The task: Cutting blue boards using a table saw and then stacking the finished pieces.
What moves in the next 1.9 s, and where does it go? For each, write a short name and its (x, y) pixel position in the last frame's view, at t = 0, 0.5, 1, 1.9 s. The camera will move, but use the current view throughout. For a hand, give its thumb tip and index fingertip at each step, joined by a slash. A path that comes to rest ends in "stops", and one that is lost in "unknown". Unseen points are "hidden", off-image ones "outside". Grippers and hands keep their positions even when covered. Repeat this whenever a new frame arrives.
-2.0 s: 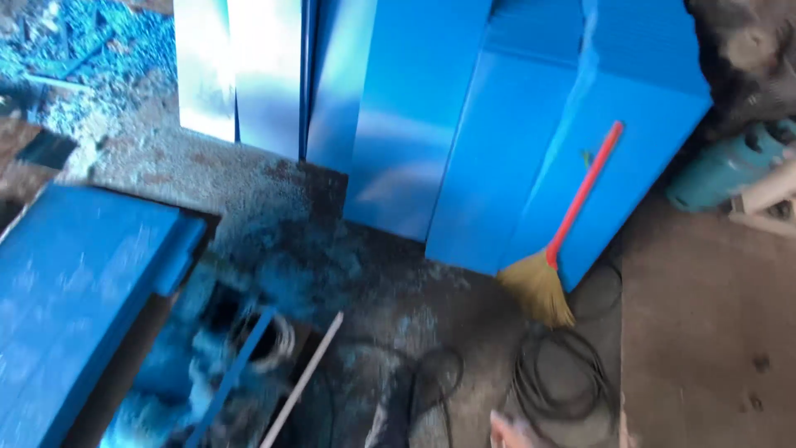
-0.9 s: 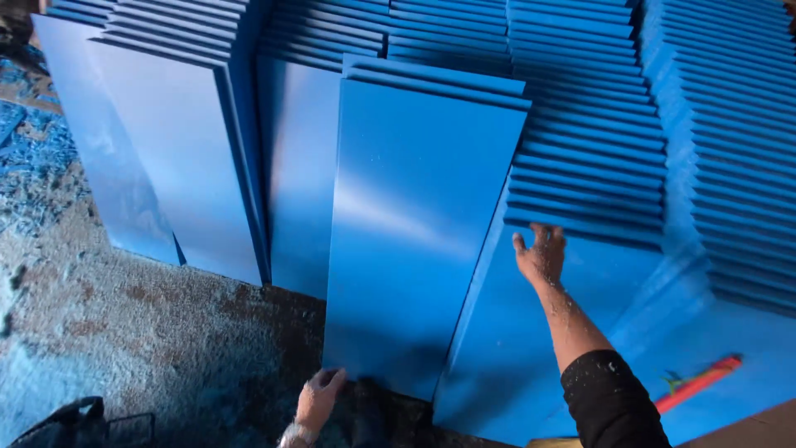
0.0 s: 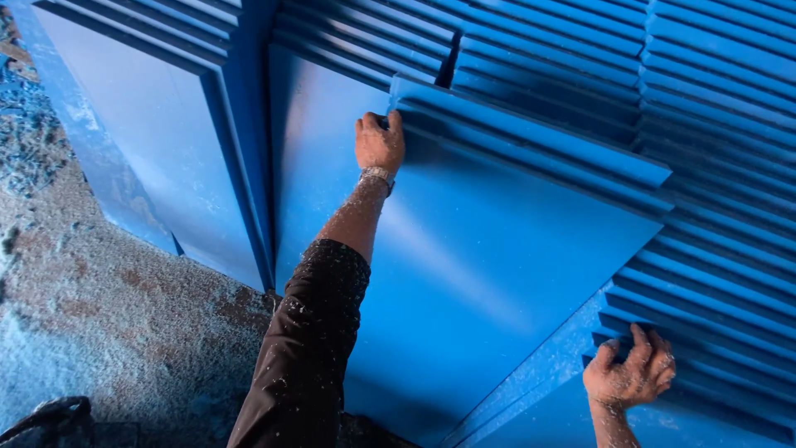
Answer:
large blue board: (479, 274) (455, 303) (444, 420) outside
left hand: (393, 114)/(382, 126) (348, 134)/(337, 144) (143, 365)/(167, 346) outside
right hand: (614, 342)/(633, 331) (632, 360)/(636, 346) (602, 417)/(618, 394) outside

